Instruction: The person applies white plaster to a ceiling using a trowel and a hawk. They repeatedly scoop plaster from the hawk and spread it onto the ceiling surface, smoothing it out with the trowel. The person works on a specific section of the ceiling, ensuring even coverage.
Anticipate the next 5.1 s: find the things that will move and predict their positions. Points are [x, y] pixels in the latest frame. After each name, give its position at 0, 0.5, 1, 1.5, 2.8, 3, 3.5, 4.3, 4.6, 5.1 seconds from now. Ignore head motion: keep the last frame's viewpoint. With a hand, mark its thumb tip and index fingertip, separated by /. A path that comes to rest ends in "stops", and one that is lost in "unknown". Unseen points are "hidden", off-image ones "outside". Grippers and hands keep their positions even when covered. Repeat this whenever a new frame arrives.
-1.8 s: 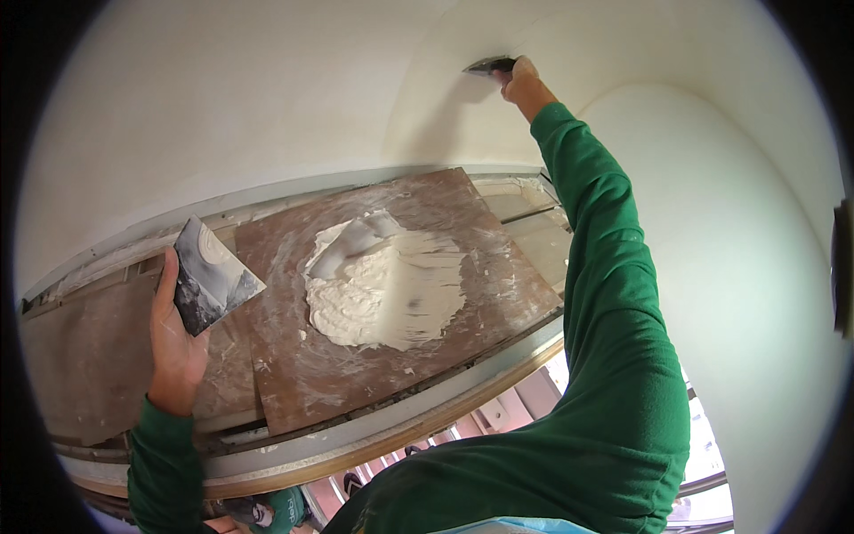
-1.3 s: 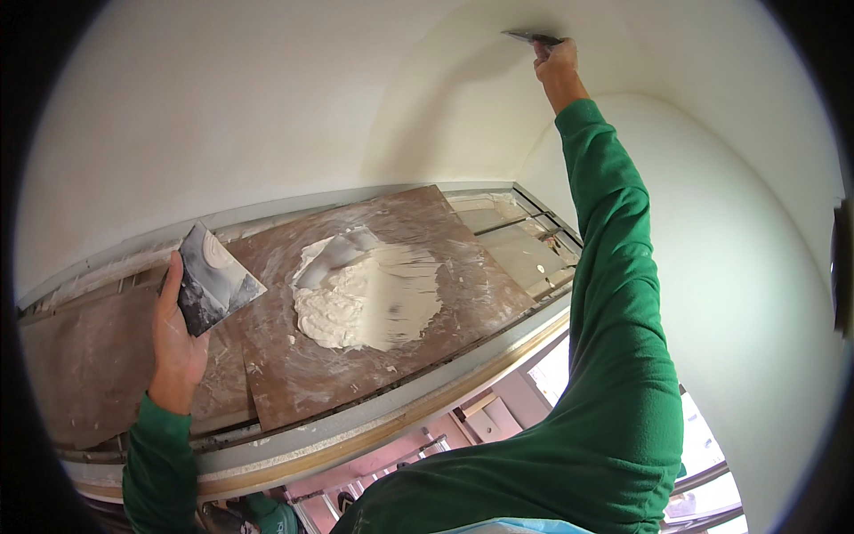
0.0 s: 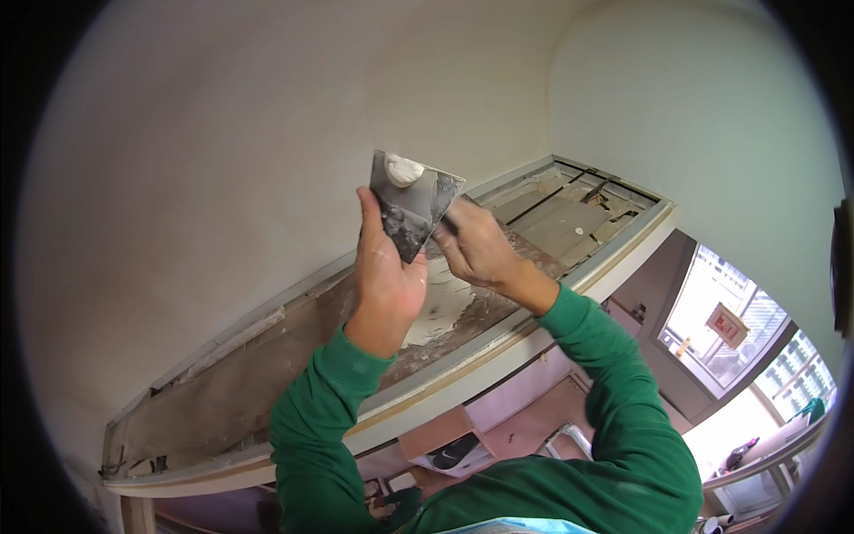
gray steel plaster scraper: [411, 200] [417, 241] [306, 312] [283, 315] [293, 312] [293, 311] [290, 309] [293, 312] [331, 279] [344, 241]
dark blue plaster scraper: [443, 214] [463, 228] [465, 166] [459, 196] [454, 146] [450, 120] [445, 41] outside [382, 257] [455, 152]
left hand: [354, 195]/[382, 188] [420, 277]/[415, 236] [306, 330]/[304, 310] [280, 330]/[279, 313] [292, 334]/[283, 313] [293, 332]/[282, 311] [293, 333]/[280, 310] [286, 326]/[279, 311] [295, 267]/[321, 263] [299, 226]/[323, 218]
right hand: [447, 226]/[442, 205] [490, 211]/[476, 212] [474, 162]/[468, 165] [472, 186]/[468, 186] [467, 133]/[459, 137] [464, 104]/[455, 107] [462, 20]/[454, 29] outside [430, 253]/[385, 240] [468, 163]/[450, 148]

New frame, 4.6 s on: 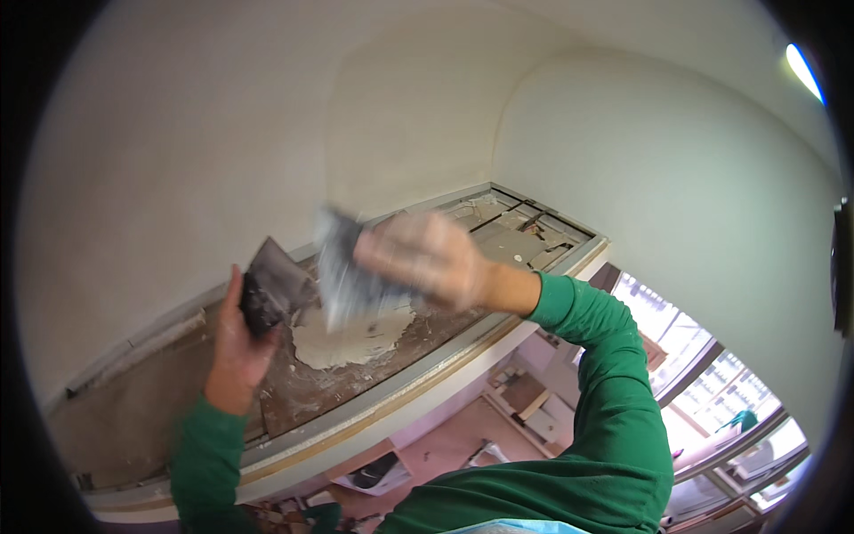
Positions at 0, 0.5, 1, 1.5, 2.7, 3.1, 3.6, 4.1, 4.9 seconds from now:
gray steel plaster scraper: [274, 287] [294, 245] [232, 285] [237, 279] [244, 269] [237, 277] [237, 293] [246, 290] [251, 290]
dark blue plaster scraper: [352, 268] [410, 167] [419, 210] [407, 166] [493, 20] [518, 53] [400, 198] [387, 202] [394, 67]
left hand: [234, 268]/[263, 267] [250, 220]/[273, 215] [208, 283]/[209, 291] [200, 277]/[215, 276] [201, 270]/[214, 264] [198, 272]/[208, 270] [199, 290]/[212, 284] [206, 287]/[218, 284] [208, 288]/[221, 291]
right hand: [402, 269]/[364, 249] [421, 180]/[406, 162] [420, 197]/[414, 202] [420, 149]/[415, 154] [524, 18]/[507, 20] [535, 60]/[526, 53] [411, 188]/[403, 190] [397, 189]/[392, 196] [415, 47]/[407, 57]

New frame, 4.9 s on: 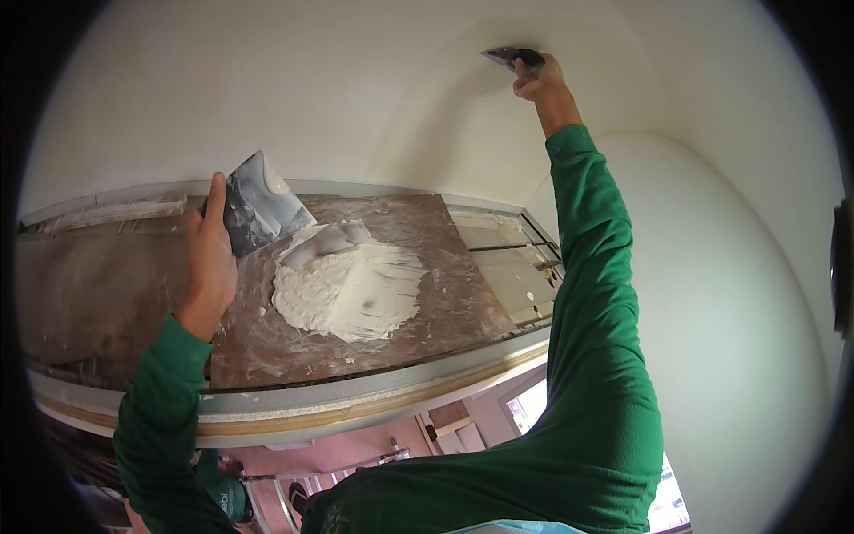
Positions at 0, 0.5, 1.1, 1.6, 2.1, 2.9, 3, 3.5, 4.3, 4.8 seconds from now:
gray steel plaster scraper: [262, 204] [262, 204] [393, 186] [479, 181] [457, 177] [336, 172] [299, 180] [249, 176] stops
dark blue plaster scraper: [512, 57] [602, 35] [555, 192] [511, 236] [504, 188] [610, 125] [628, 113] [643, 91] [606, 72] [557, 82]
left hand: [214, 178]/[224, 188] [213, 180]/[223, 186] [356, 156]/[378, 159] [462, 143]/[461, 142] [433, 148]/[431, 150] [312, 206]/[339, 171] [281, 214]/[301, 179] [243, 192]/[238, 171] [232, 191]/[232, 170] [231, 193]/[233, 172]
right hand: [543, 52]/[529, 56] [631, 50]/[621, 43] [570, 236]/[550, 207] [531, 223]/[513, 220] [524, 191]/[515, 188] [600, 143]/[613, 127] [612, 135]/[635, 118] [625, 104]/[651, 90] [591, 85]/[609, 70] [540, 96]/[561, 77]

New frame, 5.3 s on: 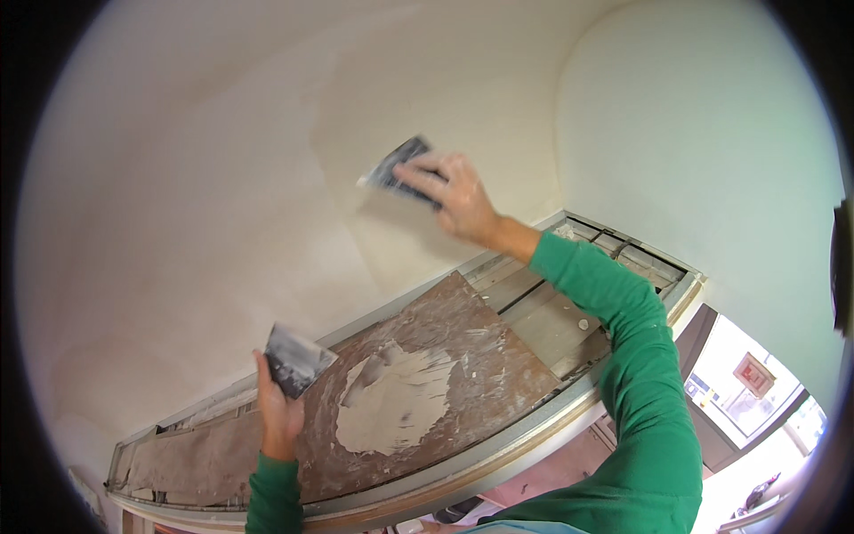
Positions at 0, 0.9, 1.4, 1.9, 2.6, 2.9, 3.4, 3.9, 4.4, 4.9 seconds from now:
gray steel plaster scraper: [295, 359] [290, 323] [270, 355] [237, 381] [232, 380] [231, 377] [228, 380] [224, 382] [226, 380] [243, 385]
dark blue plaster scraper: [404, 171] [364, 310] [464, 89] [461, 30] [442, 71] [441, 111] [442, 74] [420, 34] [413, 98] [413, 221]
left hand: [255, 353]/[279, 342] [301, 384]/[268, 331] [273, 379]/[269, 355] [237, 396]/[231, 380] [231, 395]/[225, 377] [231, 393]/[222, 376] [226, 397]/[219, 382] [222, 401]/[215, 381] [225, 396]/[216, 378] [261, 390]/[244, 374]
right hand: [436, 193]/[402, 173] [395, 274]/[369, 279] [464, 123]/[468, 82] [479, 49]/[460, 14] [453, 94]/[427, 72] [451, 133]/[429, 110] [462, 105]/[430, 73] [439, 57]/[399, 33] [427, 117]/[398, 95] [433, 227]/[403, 219]

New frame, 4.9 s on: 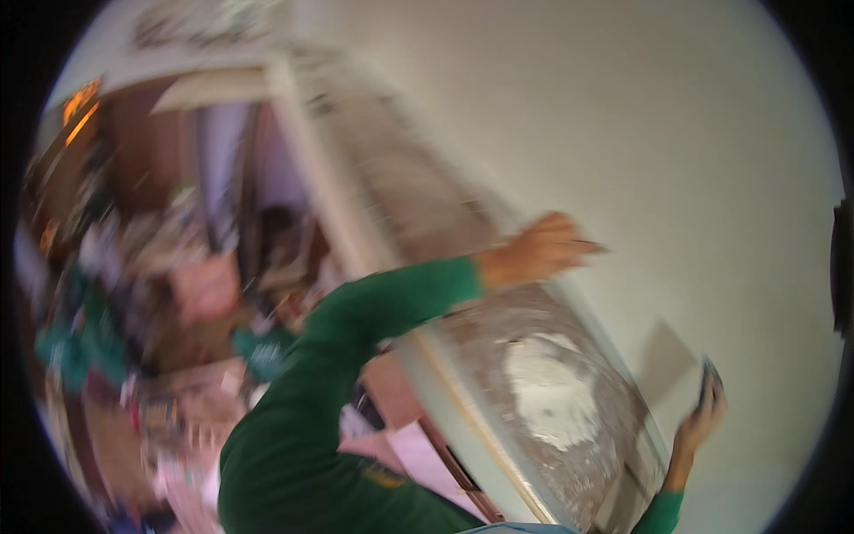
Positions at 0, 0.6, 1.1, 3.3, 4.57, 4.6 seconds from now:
gray steel plaster scraper: [584, 246] [580, 311] [563, 322] [607, 297] [585, 246] [579, 250]
dark blue plaster scraper: [709, 382] [632, 393] [614, 332] [641, 373] [684, 319] [707, 331]
left hand: [583, 267]/[600, 250] [556, 260]/[582, 286] [545, 272]/[551, 285] [595, 252]/[610, 289] [560, 247]/[589, 244] [552, 246]/[580, 243]
right hand: [703, 398]/[711, 374] [628, 418]/[652, 363] [605, 364]/[616, 313] [628, 378]/[625, 379] [704, 353]/[700, 338] [719, 357]/[718, 342]

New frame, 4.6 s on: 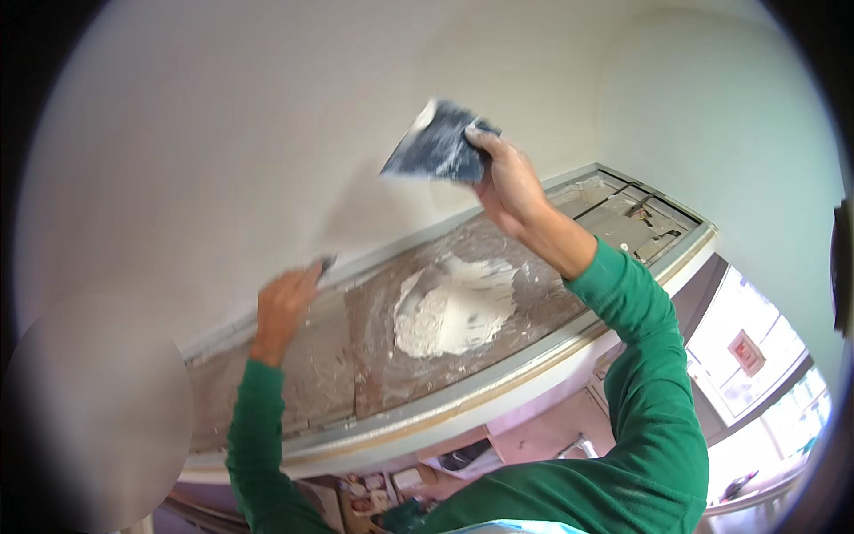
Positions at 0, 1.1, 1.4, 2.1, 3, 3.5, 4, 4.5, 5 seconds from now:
gray steel plaster scraper: [326, 266] [270, 301] [267, 301] [267, 301] [264, 299] [263, 300] [265, 300] [304, 285] [327, 300]
dark blue plaster scraper: [438, 144] outside [544, 8] [511, 17] outside outside [464, 48] [380, 226] [438, 146]
left hand: [317, 291]/[317, 265] [261, 313]/[261, 312] [258, 315]/[257, 311] [257, 314]/[257, 308] [254, 314]/[254, 310] [253, 313]/[252, 312] [253, 314]/[253, 310] [275, 268]/[308, 262] [283, 267]/[308, 254]
right hand: [471, 133]/[455, 130] [536, 14]/outside [545, 33]/[539, 5] [515, 38]/[503, 14] [492, 10]/outside [498, 4]/outside [469, 63]/[455, 45] [424, 259]/[386, 237] [459, 173]/[428, 156]

